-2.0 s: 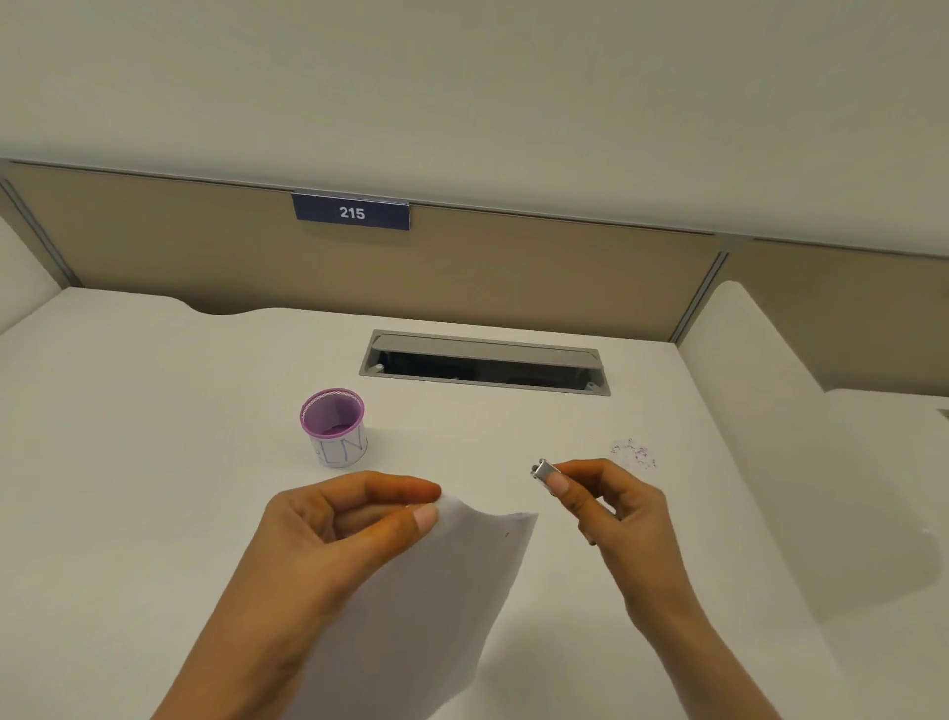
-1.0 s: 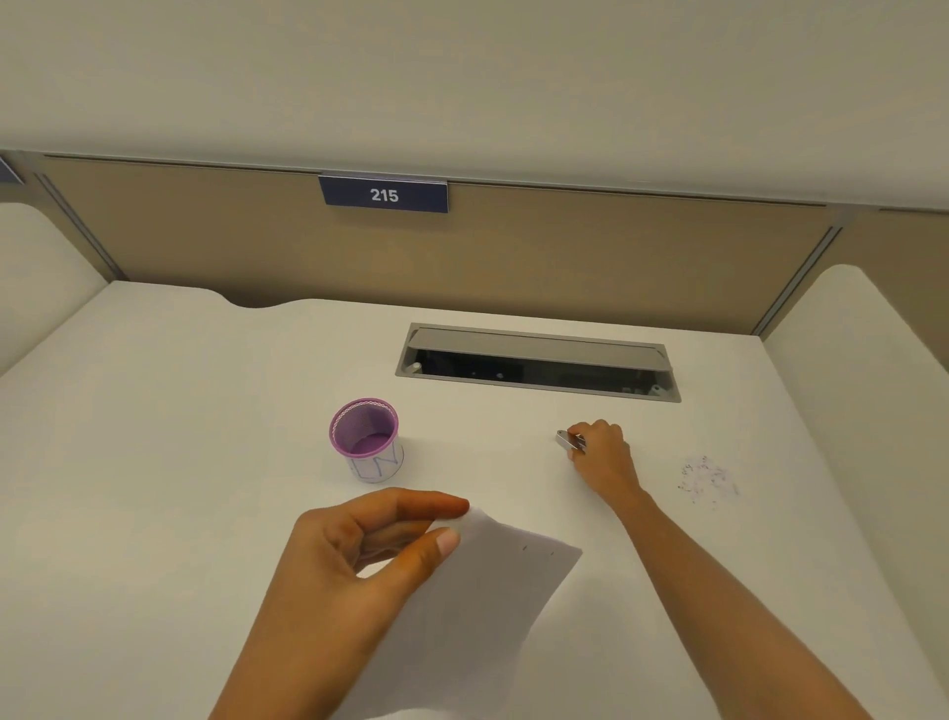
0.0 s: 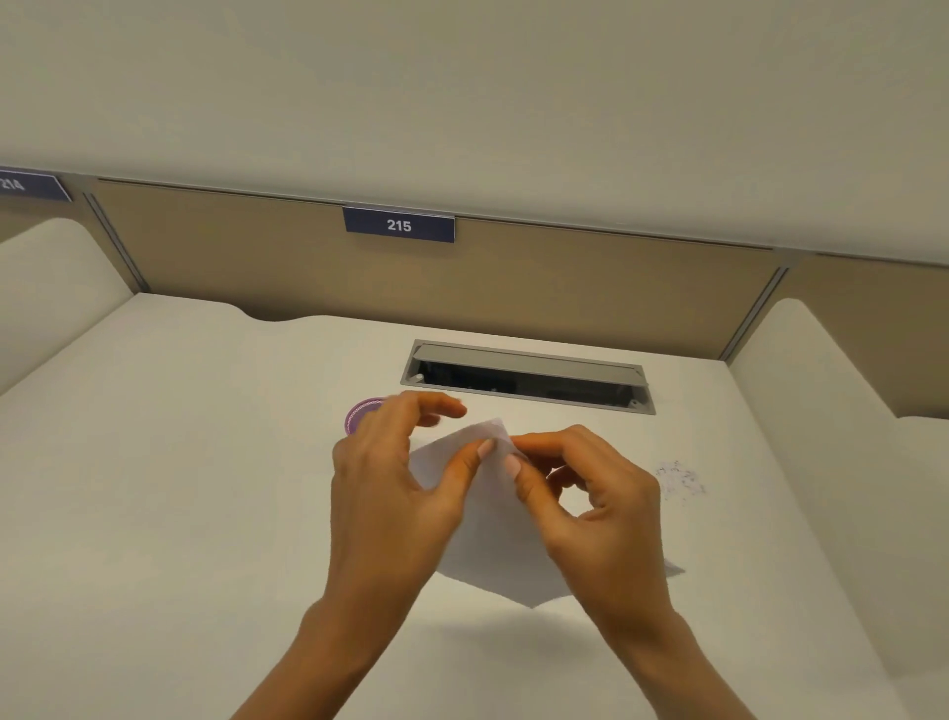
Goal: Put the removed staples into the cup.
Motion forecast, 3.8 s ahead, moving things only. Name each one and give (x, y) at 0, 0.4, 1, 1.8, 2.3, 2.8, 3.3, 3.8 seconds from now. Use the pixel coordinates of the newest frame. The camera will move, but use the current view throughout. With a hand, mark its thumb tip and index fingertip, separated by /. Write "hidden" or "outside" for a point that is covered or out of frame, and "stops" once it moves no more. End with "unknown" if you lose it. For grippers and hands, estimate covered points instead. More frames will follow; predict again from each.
printed paper sheets: (489, 534) (497, 637) (455, 707) outside outside (476, 570) (396, 629) (306, 593)
left hand: (488, 441)/(462, 415) (469, 483)/(482, 461) (477, 528)/(484, 494) (491, 530)/(505, 524) (472, 517)/(480, 512) (469, 498)/(471, 489) (381, 479)/(396, 475) (288, 507)/(308, 509)
right hand: (511, 467)/(508, 444) (478, 523)/(491, 484) (493, 538)/(500, 506) (484, 556)/(512, 536) (466, 542)/(492, 533) (457, 488)/(472, 495) (472, 450)/(474, 476) (392, 400)/(391, 412)

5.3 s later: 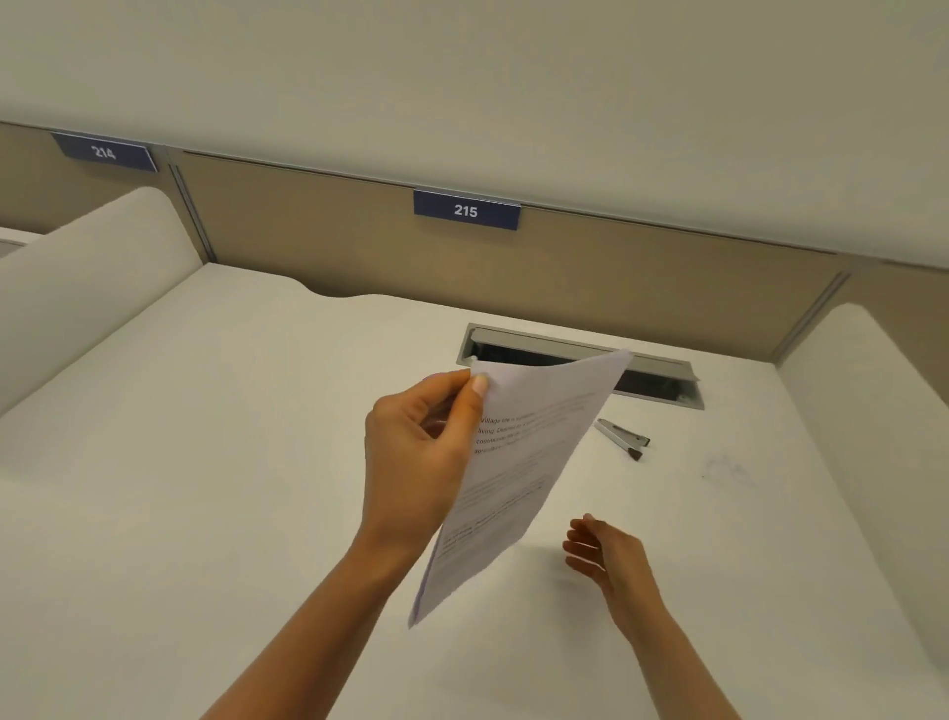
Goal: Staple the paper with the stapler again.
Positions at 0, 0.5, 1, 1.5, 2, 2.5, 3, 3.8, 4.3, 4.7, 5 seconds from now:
printed paper sheets: (504, 475) (582, 460) (633, 453) (634, 518) (617, 553) (633, 537) (658, 547) (676, 536) (669, 532) (670, 540) (648, 556)
left hand: (484, 379)/(499, 378) (532, 357)/(554, 364) (462, 452)/(470, 437) (511, 465)/(522, 444) (498, 537)/(517, 523) (501, 492)/(523, 492) (586, 429)/(601, 434) (598, 493)/(625, 475) (598, 468)/(621, 460) (592, 434)/(606, 430) (576, 412)/(584, 410)
right hand: (584, 524)/(569, 537) (590, 541)/(562, 531) (731, 538)/(725, 509) (760, 564)/(734, 531) (713, 589)/(705, 559) (758, 578)/(749, 548) (713, 538)/(698, 527) (715, 567)/(709, 545) (719, 553)/(705, 537) (717, 556)/(700, 540) (701, 561)/(679, 547)

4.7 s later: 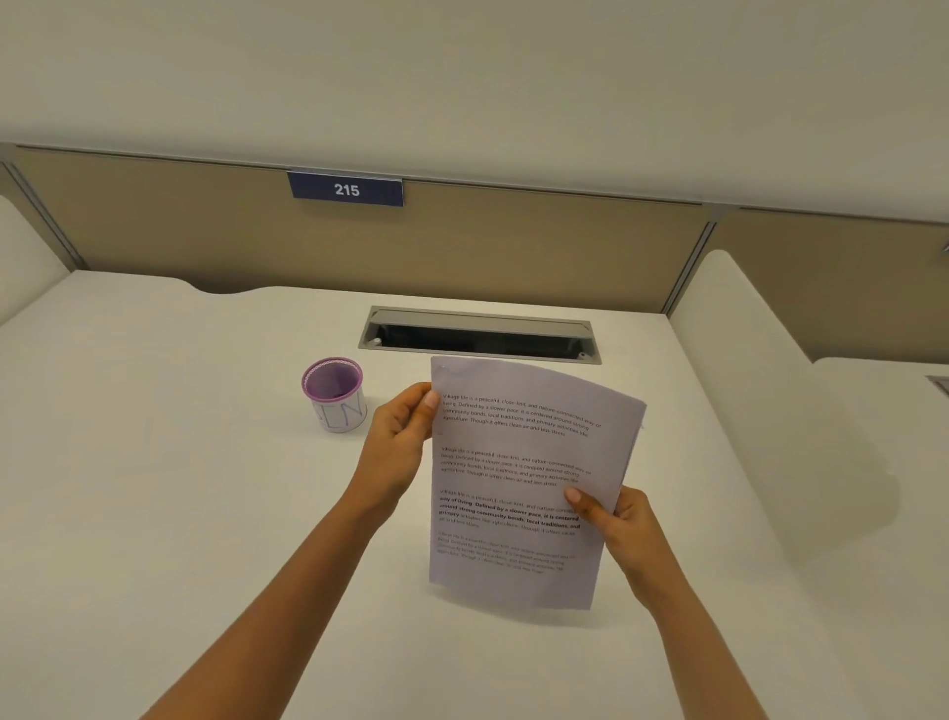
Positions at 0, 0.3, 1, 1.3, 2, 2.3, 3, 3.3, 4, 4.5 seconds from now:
printed paper sheets: (523, 482) (508, 502) (490, 531) (485, 529) (456, 518) (454, 510) (451, 501) (442, 497) (457, 499) (447, 506)
small metal stapler: (523, 397) (523, 397) (523, 397) (523, 397) (523, 397) (510, 392) (496, 364) (493, 367) (506, 370) (507, 368)
left hand: (438, 393)/(458, 388) (427, 375)/(441, 372) (421, 421)/(431, 422) (424, 426)/(435, 427) (407, 426)/(419, 430) (408, 422)/(420, 425) (425, 404)/(436, 405) (443, 395)/(445, 392) (460, 388)/(451, 370) (459, 387)/(455, 362)
right hand: (570, 491)/(558, 480) (556, 498)/(542, 489) (527, 520)/(517, 511) (524, 519)/(513, 510) (532, 418)/(545, 423) (502, 403)/(520, 389) (494, 360)/(495, 346) (490, 362)/(490, 351) (503, 365)/(502, 345) (510, 366)/(502, 355)

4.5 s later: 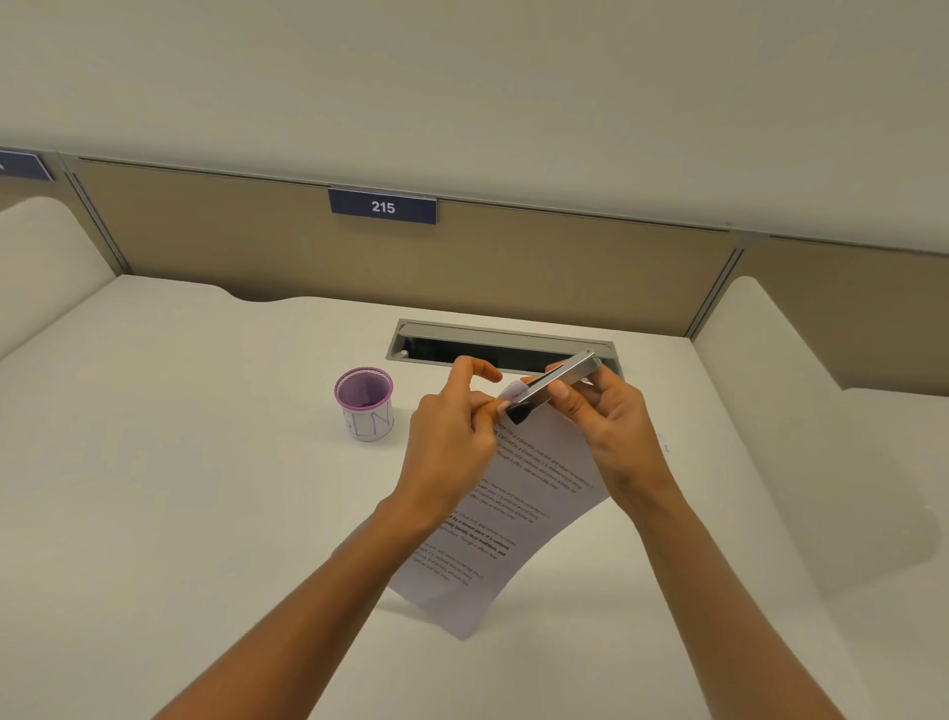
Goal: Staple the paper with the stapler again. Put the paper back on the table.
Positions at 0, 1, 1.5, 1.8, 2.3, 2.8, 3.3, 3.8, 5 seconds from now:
printed paper sheets: (486, 517) (503, 516) (473, 536) (497, 524) (474, 495) (471, 473) (471, 462) (482, 426) (512, 462)
small metal stapler: (550, 384) (551, 385) (565, 374) (587, 367) (590, 393) (534, 394) (531, 391) hidden hidden
left hand: (500, 401)/(498, 376) (530, 413)/(511, 405) (517, 430)/(505, 399) (506, 410)/(501, 409) (477, 400)/(482, 412) (468, 390)/(474, 401) (467, 378)/(475, 398) (478, 334)/(490, 362) (519, 291)/(561, 317)
right hand: (554, 382)/(544, 372) (553, 380)/(543, 373) (573, 368)/(563, 366) (596, 365)/(588, 362) (587, 386)/(595, 389) (539, 398)/(543, 386) (532, 392)/(536, 375) (510, 336)/(507, 339) (525, 351)/(549, 325)

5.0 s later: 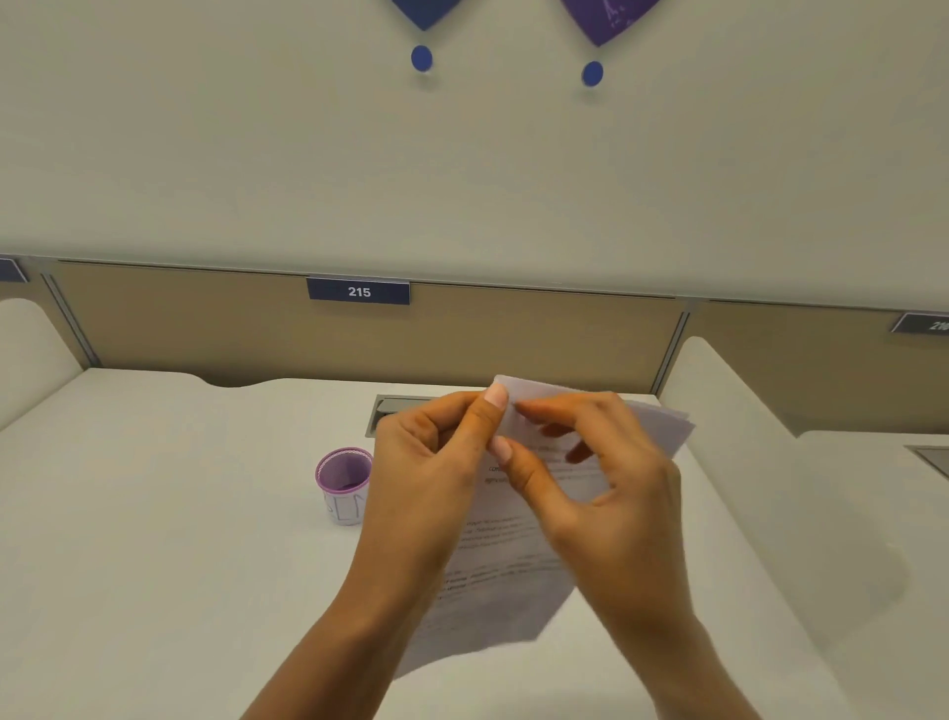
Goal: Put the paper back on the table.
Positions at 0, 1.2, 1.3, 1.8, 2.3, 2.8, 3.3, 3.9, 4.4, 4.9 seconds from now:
printed paper sheets: (504, 542) (512, 562) (506, 562) (456, 540) (393, 558) (348, 566) (323, 617) (284, 689) stops
left hand: (498, 384)/(536, 404) (505, 398)/(490, 378) (500, 412)/(465, 372) (464, 493)/(434, 428) (290, 500)/(323, 472) (241, 522)/(271, 485) (180, 597)/(199, 587) (179, 627)/(176, 631) (178, 630)/(170, 625) (182, 637)/(168, 620)
right hand: (507, 438)/(526, 411) (557, 409)/(516, 406) (550, 411)/(517, 404) (451, 434)/(439, 423) (474, 462)/(474, 441) (396, 531)/(388, 506) (360, 574)/(345, 561) (313, 636)/(299, 638) (317, 630)/(300, 631) (341, 626)/(359, 609)

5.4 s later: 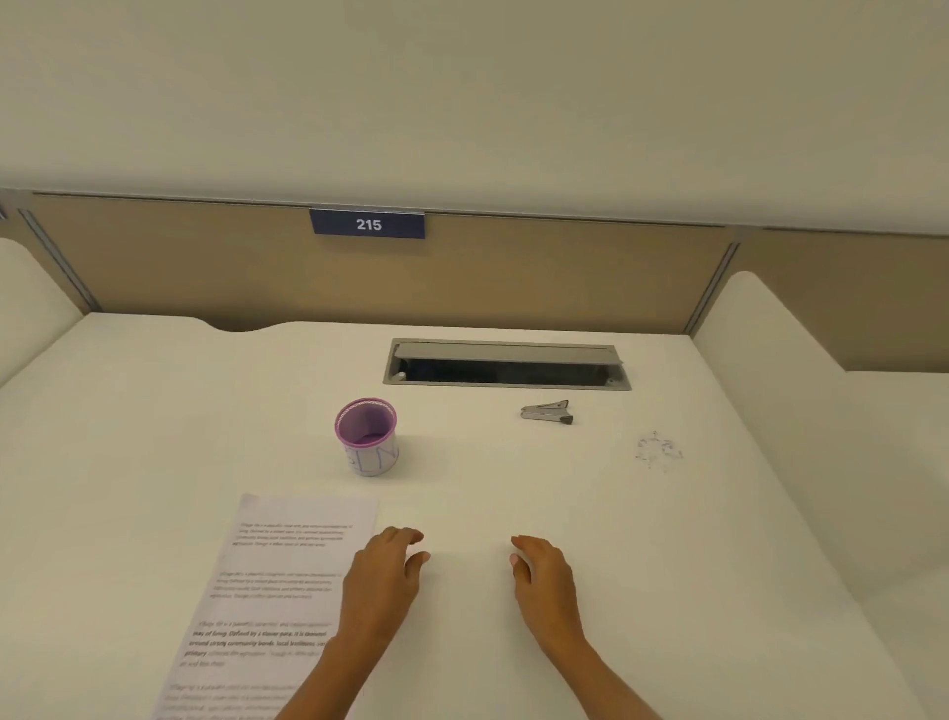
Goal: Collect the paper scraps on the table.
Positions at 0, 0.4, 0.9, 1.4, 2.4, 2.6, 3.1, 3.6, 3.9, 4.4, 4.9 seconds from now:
left hand: (416, 548)/(412, 533) (598, 537)/(570, 521) (664, 478)/(624, 446) (661, 503)/(624, 458) (663, 495)/(611, 454) (668, 487)/(615, 444) (669, 463)/(618, 418) (672, 463)/(637, 420) (680, 465)/(649, 420) (662, 456)/(635, 431) (666, 469)/(639, 437)
right hand: (514, 558)/(509, 537) (662, 523)/(681, 501) (677, 469)/(690, 450) (680, 502)/(669, 468) (643, 478)/(634, 442) (648, 466)/(646, 434) (686, 455)/(709, 435) (687, 439)/(690, 421) (676, 435)/(667, 418) (682, 456)/(689, 428) (685, 458)/(694, 433)

